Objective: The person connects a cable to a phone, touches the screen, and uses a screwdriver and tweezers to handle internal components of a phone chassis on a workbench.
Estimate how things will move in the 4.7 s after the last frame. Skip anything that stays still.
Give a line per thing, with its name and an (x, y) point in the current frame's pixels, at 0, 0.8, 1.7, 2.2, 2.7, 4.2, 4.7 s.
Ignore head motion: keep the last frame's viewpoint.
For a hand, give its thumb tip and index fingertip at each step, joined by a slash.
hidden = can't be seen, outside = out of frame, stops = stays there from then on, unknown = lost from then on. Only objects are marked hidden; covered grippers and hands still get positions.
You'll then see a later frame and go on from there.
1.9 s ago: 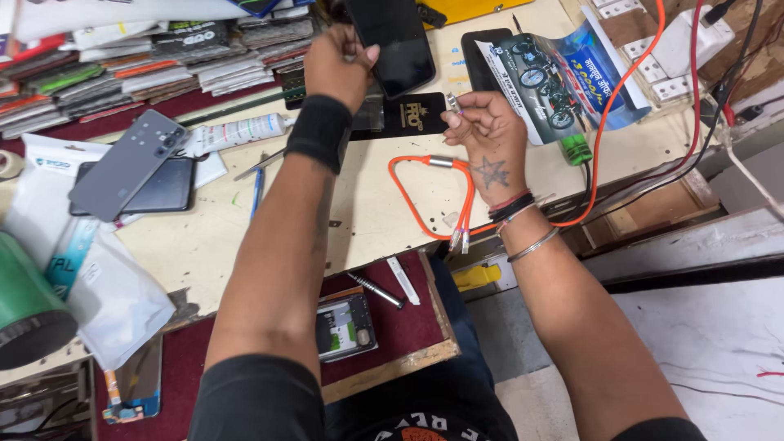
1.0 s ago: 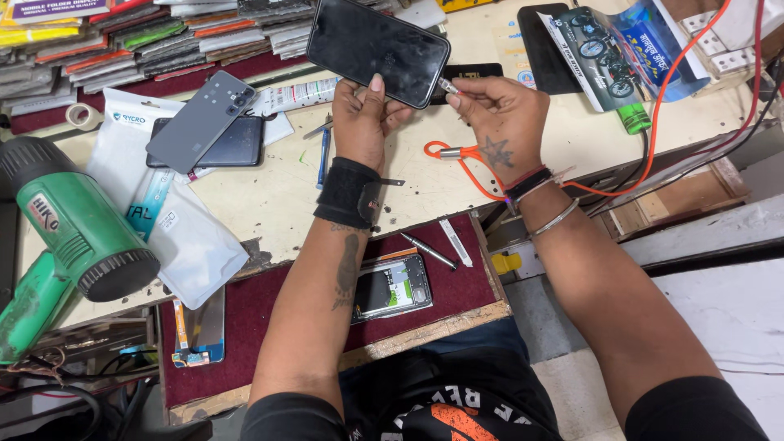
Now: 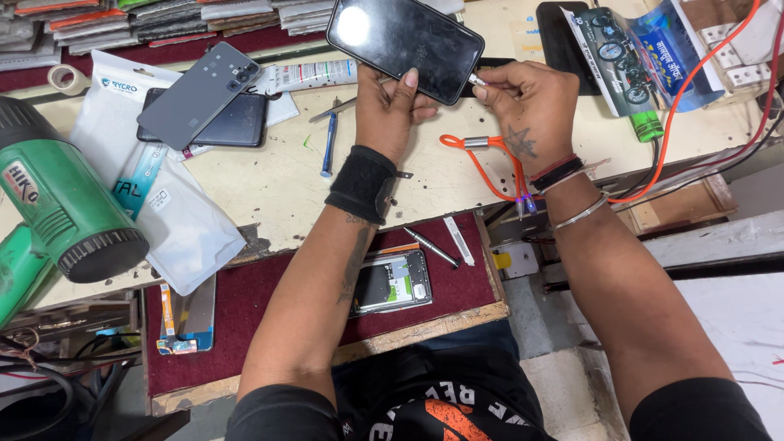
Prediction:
black smartphone: (405, 44) (440, 47) (455, 67) stops
orange multi-head charging cable: (477, 143) (499, 187) (508, 128) stops
left hand: (411, 71)/(396, 58) (411, 71)/(380, 57) (404, 113)/(396, 103) (361, 323)/(345, 253) (361, 321)/(345, 254) (364, 328)/(342, 255) (361, 333)/(338, 264)
right hand: (479, 85)/(482, 74) (457, 108)/(487, 33) (414, 271)/(415, 238) (401, 314)/(399, 247) (401, 315)/(403, 248) (404, 322)/(407, 257) (400, 327)/(403, 263)

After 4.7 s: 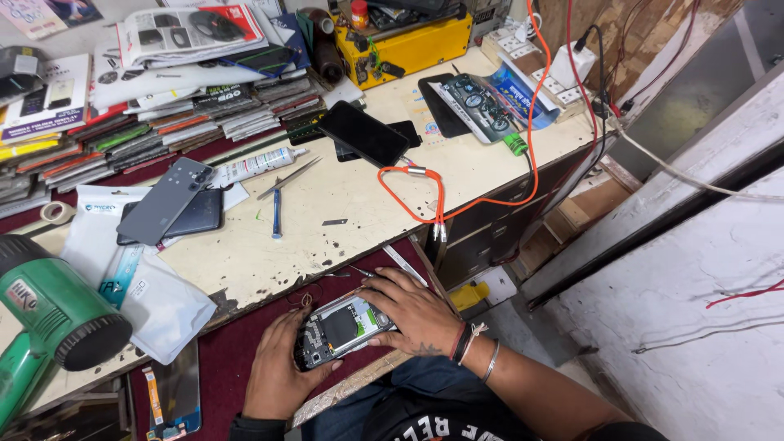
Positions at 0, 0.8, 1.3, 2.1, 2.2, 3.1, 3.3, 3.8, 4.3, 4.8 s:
black smartphone: (364, 134) (364, 134) (364, 134) (364, 134) (364, 134) (359, 121) (362, 121) (361, 124) (356, 125) (347, 124)
orange multi-head charging cable: (416, 170) (416, 170) (416, 170) (416, 170) (416, 170) (411, 172) (409, 178) (405, 188) (416, 187) (416, 187)
left hand: (337, 365)/(304, 305) (336, 364)/(300, 309) (332, 367)/(300, 308) (333, 360)/(305, 304) (332, 358)/(304, 305) (368, 157)/(311, 102) (372, 162)/(310, 105) (372, 165)/(313, 106) (372, 166)/(304, 106) (354, 162)/(306, 112)
right hand: (368, 346)/(359, 290) (370, 346)/(355, 291) (368, 338)/(359, 298) (395, 295)/(391, 286) (411, 268)/(409, 263) (403, 158)/(414, 151) (403, 155)/(415, 153) (403, 156)/(412, 152) (392, 154)/(409, 126) (363, 166)/(375, 117)

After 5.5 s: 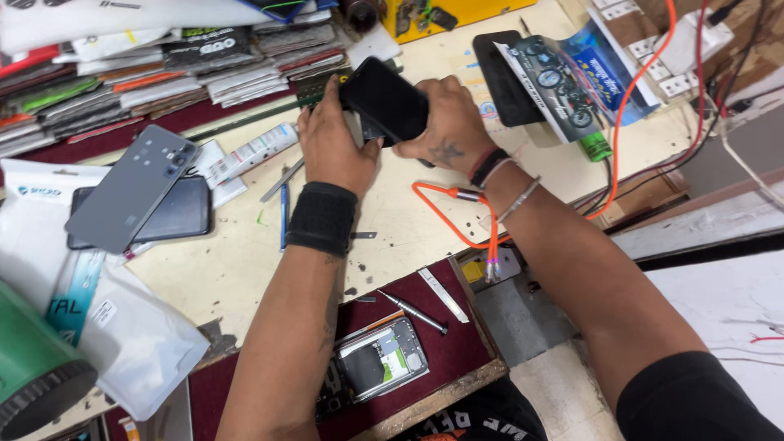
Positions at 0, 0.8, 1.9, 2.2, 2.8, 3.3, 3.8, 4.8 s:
black smartphone: (385, 100) (377, 71) (370, 75) (370, 74) (381, 76) (383, 80) (386, 86) (392, 89)
orange multi-head charging cable: (467, 195) (467, 195) (446, 191) (450, 199) (453, 202) (451, 202) (448, 203) (452, 197)
left hand: (377, 142)/(330, 78) (384, 123)/(385, 99) (366, 111)/(371, 94) (357, 104)/(370, 93) (364, 106)/(375, 104) (377, 113)/(381, 100) (384, 118)/(386, 103) (390, 128)/(388, 114)
right hand: (399, 153)/(419, 88) (387, 150)/(422, 47) (441, 132)/(449, 122) (454, 132)/(459, 107) (453, 132)/(464, 120) (457, 136)/(466, 126) (456, 139)/(464, 133) (429, 176)/(465, 88)

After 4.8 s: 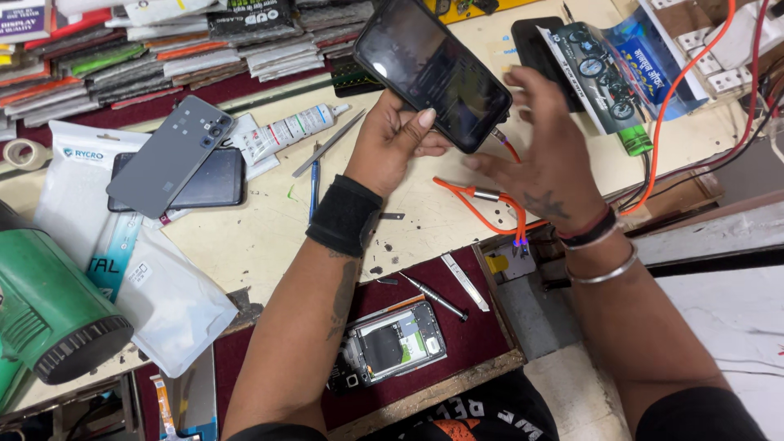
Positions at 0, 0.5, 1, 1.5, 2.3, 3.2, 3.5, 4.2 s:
black smartphone: (432, 71) (436, 82) (439, 91) stops
left hand: (427, 112)/(426, 97) (411, 103)/(366, 76) (403, 103)/(374, 78) (395, 104)/(376, 79) (395, 101)/(383, 80) (398, 109)/(384, 86) (395, 113)/(381, 92) (392, 101)/(380, 79)
right hand: (466, 164)/(514, 73) (450, 144)/(483, 80) (448, 144)/(473, 81) (474, 95)/(467, 69) (477, 98)/(467, 95) (470, 113)/(453, 93) (503, 87)/(485, 88) (512, 80)/(498, 97)

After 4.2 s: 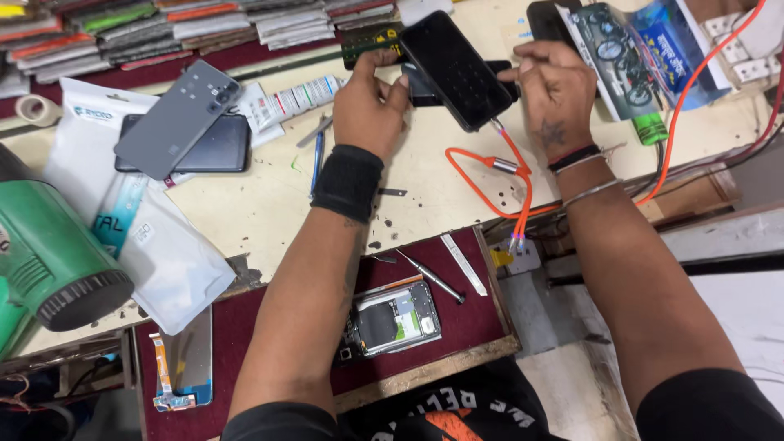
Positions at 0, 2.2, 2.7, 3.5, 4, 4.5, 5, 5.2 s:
left hand: (404, 73)/(393, 50) (380, 355)/(357, 291) (381, 356)/(358, 293) (381, 362)/(360, 296) stops

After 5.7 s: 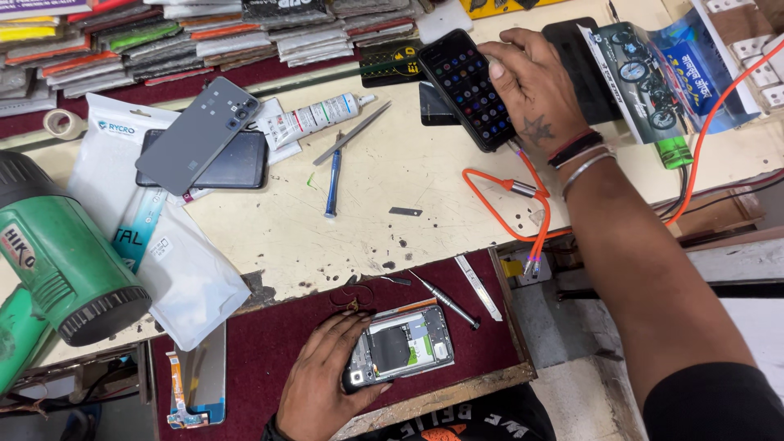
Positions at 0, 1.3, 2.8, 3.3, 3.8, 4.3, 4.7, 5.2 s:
silver precision screwdriver: (446, 300) (446, 300) (446, 300) (448, 297) (443, 292) (465, 297) (472, 321) (466, 334)
right hand: (494, 65)/(486, 49) (464, 67)/(452, 56) (602, 64)/(557, 69) (488, 319)/(487, 304) (463, 319)/(467, 299) (477, 310)/(481, 296) (499, 320)/(488, 308) (481, 334)/(477, 321)

